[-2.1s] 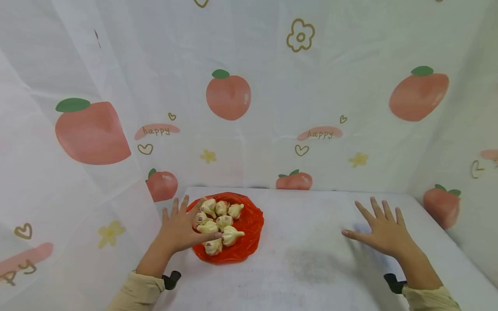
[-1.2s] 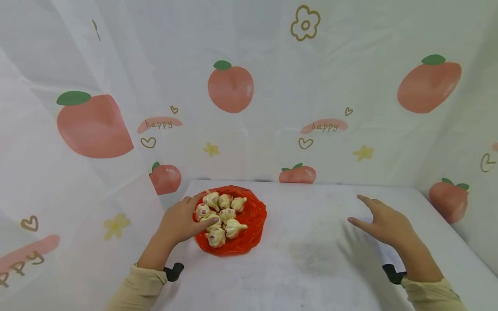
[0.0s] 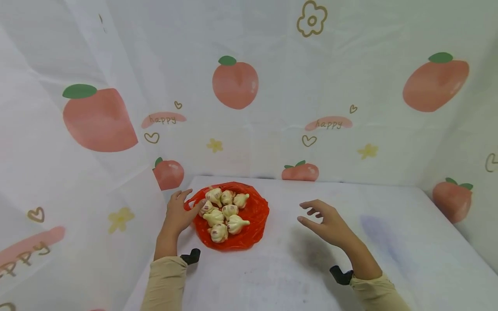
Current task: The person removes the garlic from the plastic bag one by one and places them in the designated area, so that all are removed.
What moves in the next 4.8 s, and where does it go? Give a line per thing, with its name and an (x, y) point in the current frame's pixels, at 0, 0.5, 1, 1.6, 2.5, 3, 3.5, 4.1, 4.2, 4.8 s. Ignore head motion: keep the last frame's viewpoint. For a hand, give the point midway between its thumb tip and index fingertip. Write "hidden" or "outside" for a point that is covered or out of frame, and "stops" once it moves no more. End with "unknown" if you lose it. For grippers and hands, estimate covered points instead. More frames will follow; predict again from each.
white garlic bulb: (235, 225) (235, 225) (235, 225) (235, 225) (236, 222) (260, 209) (308, 206) (333, 213) (334, 214) (331, 216)
left hand: (195, 196) (194, 202) (195, 210) (193, 213) stops
right hand: (297, 214) (269, 217) (250, 218) (241, 219) (241, 220) (268, 208) (318, 205) (347, 212) stops

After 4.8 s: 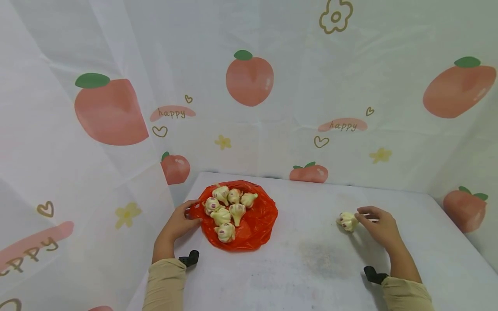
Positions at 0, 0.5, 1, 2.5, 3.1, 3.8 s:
white garlic bulb: (226, 232) (226, 232) (226, 232) (226, 232) (239, 217) (291, 206)
right hand: (356, 214) (331, 204) (285, 200) (219, 234) (235, 218) (290, 207)

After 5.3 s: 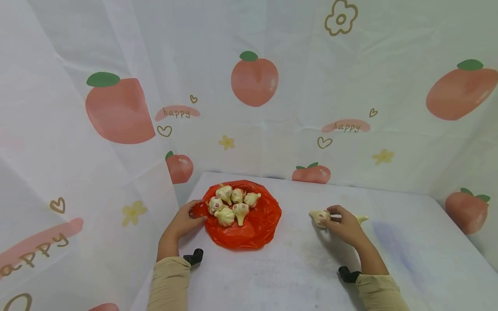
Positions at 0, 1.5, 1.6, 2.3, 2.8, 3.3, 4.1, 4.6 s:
white garlic bulb: (240, 212) (240, 212) (240, 212) (239, 210) (238, 214) (245, 206) (284, 202) (292, 211)
right hand: (322, 217) (263, 202) (257, 204) (236, 212) (237, 214) (247, 207) (286, 203) (294, 210)

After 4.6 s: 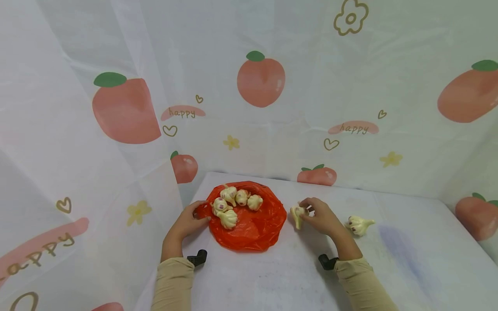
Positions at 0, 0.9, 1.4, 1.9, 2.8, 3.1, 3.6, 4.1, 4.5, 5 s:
white garlic bulb: (254, 202) (254, 202) (254, 202) (254, 202) (254, 203) (257, 201) (277, 203) (313, 204) (346, 205) (376, 208)
right hand: (299, 212) (290, 207) (269, 202) (256, 203) (258, 203) (262, 201) (286, 204) (323, 206) (360, 209) (392, 213)

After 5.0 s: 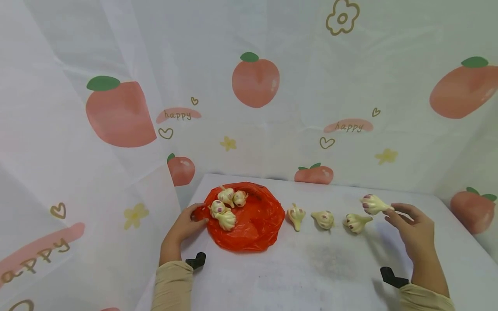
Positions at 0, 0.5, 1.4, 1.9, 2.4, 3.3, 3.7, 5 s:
white garlic bulb: (372, 205) (387, 214) (379, 222) (374, 223) stops
right hand: (388, 209) (402, 221) (394, 226) (400, 217) (382, 203) (279, 200) (249, 207) (224, 221)

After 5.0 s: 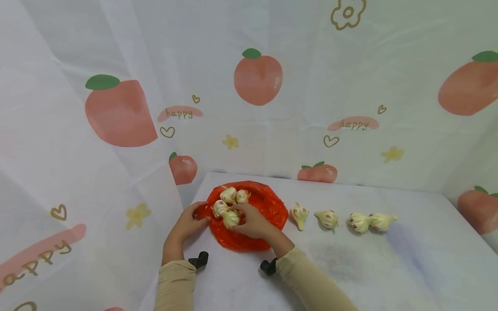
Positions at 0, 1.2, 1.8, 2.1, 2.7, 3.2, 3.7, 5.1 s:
white garlic bulb: (231, 219) (292, 219) (333, 232) (354, 236) (387, 240) (389, 244) (393, 251) (393, 251)
right hand: (227, 220) (289, 221) (332, 234) (353, 236) (388, 240) (392, 245) (393, 242) (309, 205)

